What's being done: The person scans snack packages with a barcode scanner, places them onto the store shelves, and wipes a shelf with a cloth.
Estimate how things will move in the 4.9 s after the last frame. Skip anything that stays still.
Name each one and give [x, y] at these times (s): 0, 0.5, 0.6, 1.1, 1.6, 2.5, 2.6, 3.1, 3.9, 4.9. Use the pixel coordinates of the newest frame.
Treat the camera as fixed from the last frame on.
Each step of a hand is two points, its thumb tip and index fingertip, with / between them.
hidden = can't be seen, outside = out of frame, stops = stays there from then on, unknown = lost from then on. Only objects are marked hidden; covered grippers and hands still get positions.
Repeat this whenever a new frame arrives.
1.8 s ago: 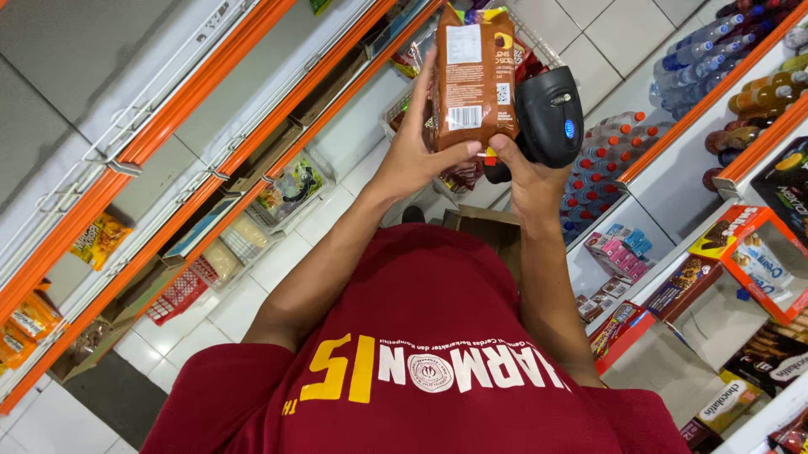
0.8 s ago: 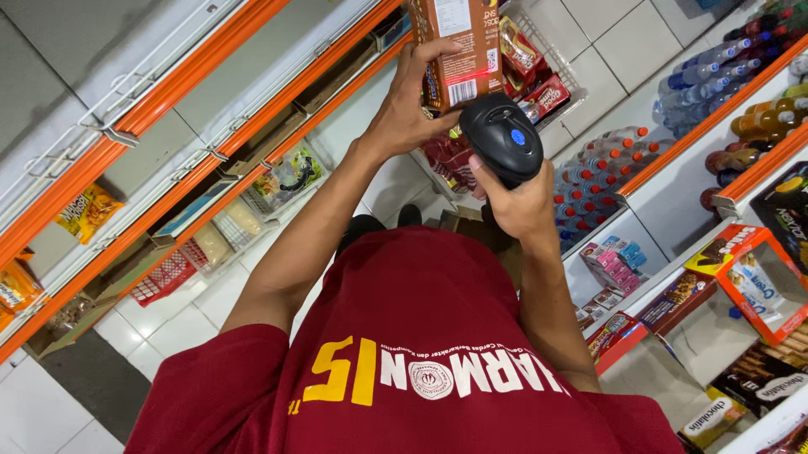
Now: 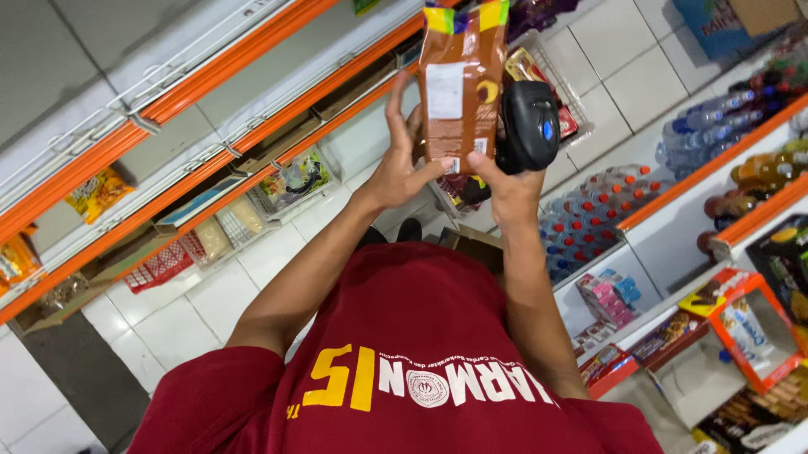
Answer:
black barcode scanner: [530, 124] [440, 152] [412, 147] [111, 272] outside outside outside outside [50, 158] [477, 193]
brown Choco Soes package: [462, 88] [305, 123] [267, 135] outside outside outside outside hidden outside outside
left hand: [452, 159]/[412, 80] [289, 136]/[294, 96] [252, 152]/[265, 108] outside outside outside outside outside [32, 175]/[27, 173] [437, 202]/[441, 189]
right hand: [475, 158]/[509, 117] [391, 169]/[400, 140] [373, 159]/[389, 118] [75, 251]/[30, 226] outside outside outside outside [62, 150]/[20, 99] [466, 205]/[472, 197]

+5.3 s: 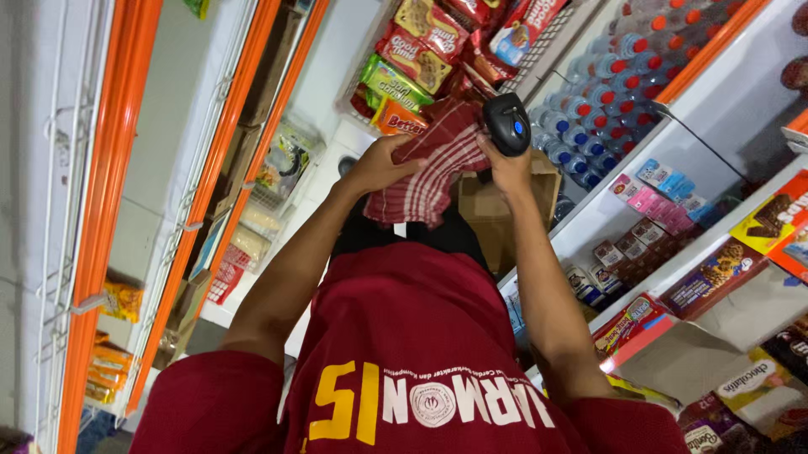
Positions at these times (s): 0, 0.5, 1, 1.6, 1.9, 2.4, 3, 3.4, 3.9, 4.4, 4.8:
black barcode scanner: [508, 124] [436, 118] [285, 155] [19, 418] outside outside outside outside outside outside outside
red checkered cloth: [429, 164] [379, 172] [287, 224] [162, 338] outside outside outside outside outside outside hidden
left hand: [423, 163]/[424, 143] [377, 157]/[377, 131] [287, 216]/[279, 175] [88, 439]/[55, 397] outside outside outside outside outside outside outside
right hand: [479, 138]/[489, 127] [416, 144]/[422, 120] [295, 207]/[286, 175] [122, 322]/[121, 312] outside outside outside outside outside outside unknown

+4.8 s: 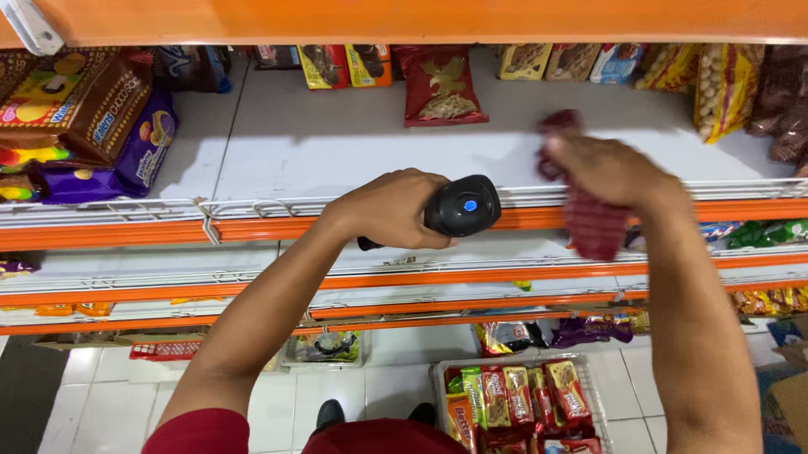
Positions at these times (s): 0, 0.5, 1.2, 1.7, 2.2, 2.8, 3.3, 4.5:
black barcode scanner: [461, 207] [494, 177] [534, 155] [538, 151] [532, 153] [566, 152] [590, 168] [430, 138]
red checkered cloth: [585, 189] [599, 177] [645, 174] [678, 179] [714, 165] [747, 186] [762, 210] [610, 191]
left hand: [445, 246]/[443, 216] [489, 222]/[465, 206] [532, 201]/[525, 185] [541, 191]/[522, 186] [534, 196]/[516, 185] [564, 195]/[536, 190] [584, 213]/[566, 199] [438, 183]/[421, 176]
right hand: [553, 141]/[545, 137] [570, 143]/[557, 135] [616, 134]/[625, 118] [667, 141]/[678, 153] outside/[785, 145] [753, 163]/[787, 173] [730, 203]/[750, 195] [553, 194]/[592, 181]

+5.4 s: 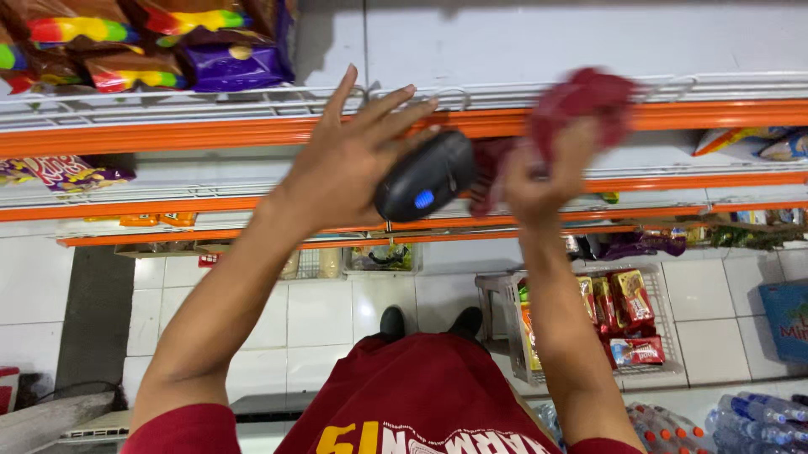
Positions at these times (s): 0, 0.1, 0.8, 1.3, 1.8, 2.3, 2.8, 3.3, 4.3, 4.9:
black barcode scanner: [427, 177] [418, 184] [392, 194] [427, 199] [503, 233] [528, 242] [602, 333] [628, 391] [662, 410] [689, 355]
red checkered cloth: [574, 120] [616, 107] [456, 135] [643, 153] [544, 205] [516, 168] stops
red and cream Garuda snack bag: outside outside outside outside outside outside outside outside [802, 353] outside
left hand: [403, 202]/[428, 136] [401, 183]/[433, 133] [375, 185]/[402, 142] [426, 204]/[435, 148] [504, 257]/[513, 196] [539, 260]/[538, 236] [588, 362]/[599, 329] [562, 346]/[564, 333] [610, 329]/[626, 327] [627, 303]/[629, 296]
right hand: [534, 138]/[558, 116] [558, 131]/[589, 103] [424, 149]/[417, 121] [630, 152]/[670, 140] [576, 185]/[609, 165] [596, 219]/[614, 201] [587, 338]/[583, 325] [619, 384]/[611, 384] [651, 398]/[645, 397] [655, 336]/[666, 338]

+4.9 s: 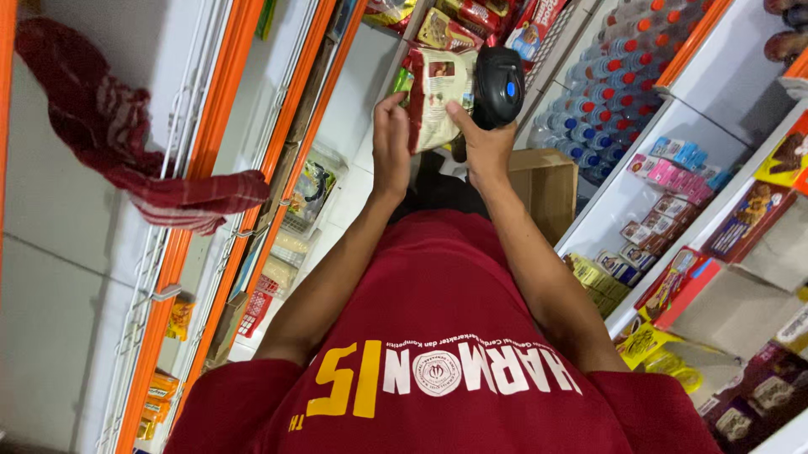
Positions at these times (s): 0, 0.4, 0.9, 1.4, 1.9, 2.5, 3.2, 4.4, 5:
black barcode scanner: [497, 88] [499, 103] [557, 96] [556, 112] [593, 70] outside outside outside [478, 64]
red and cream Garuda snack bag: [438, 96] [424, 108] [434, 75] [460, 17] [469, 8] [408, 13] outside outside hidden
left hand: [399, 113]/[401, 95] [414, 149]/[410, 106] [448, 139]/[412, 70] [481, 87]/[434, 13] [496, 79]/[447, 12] [438, 121]/[366, 70] outside outside [421, 87]/[421, 76]
right hand: [451, 111]/[468, 92] [453, 146]/[474, 105] [516, 121]/[522, 105] [527, 143]/[534, 132] [560, 106]/[560, 89] [437, 50]/outside outside outside [472, 86]/[479, 74]

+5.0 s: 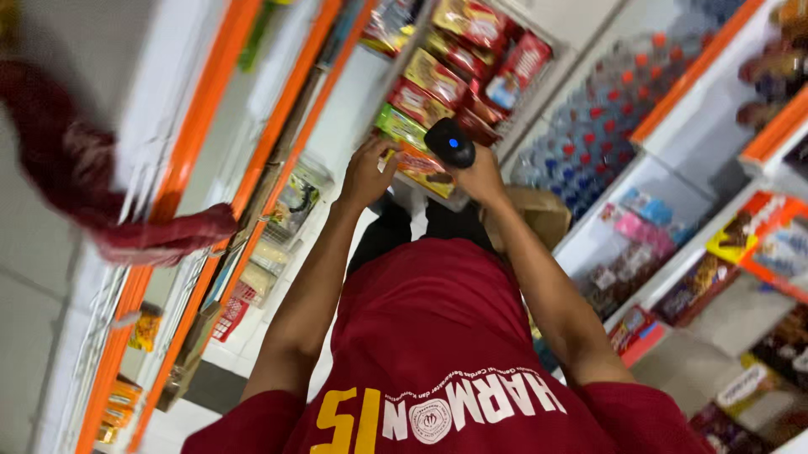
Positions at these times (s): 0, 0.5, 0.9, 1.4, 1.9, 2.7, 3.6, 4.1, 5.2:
black barcode scanner: [449, 144] [463, 137] [467, 131] [506, 143] [479, 151] [421, 224] [103, 245] outside outside
red and cream Garuda snack bag: [480, 120] [465, 114] [446, 142] [459, 158] [417, 156] [303, 172] outside outside outside
left hand: [397, 159]/[397, 149] [404, 192]/[404, 166] [445, 183]/[429, 123] [441, 188]/[432, 163] [414, 198]/[404, 169] [317, 207]/[300, 182] [88, 347]/outside outside outside
right hand: [443, 163]/[450, 152] [465, 149]/[468, 125] [463, 153]/[466, 138] [489, 156]/[480, 138] [446, 191]/[455, 149] [409, 251]/[410, 239] [144, 284]/[75, 250] outside [21, 198]/outside

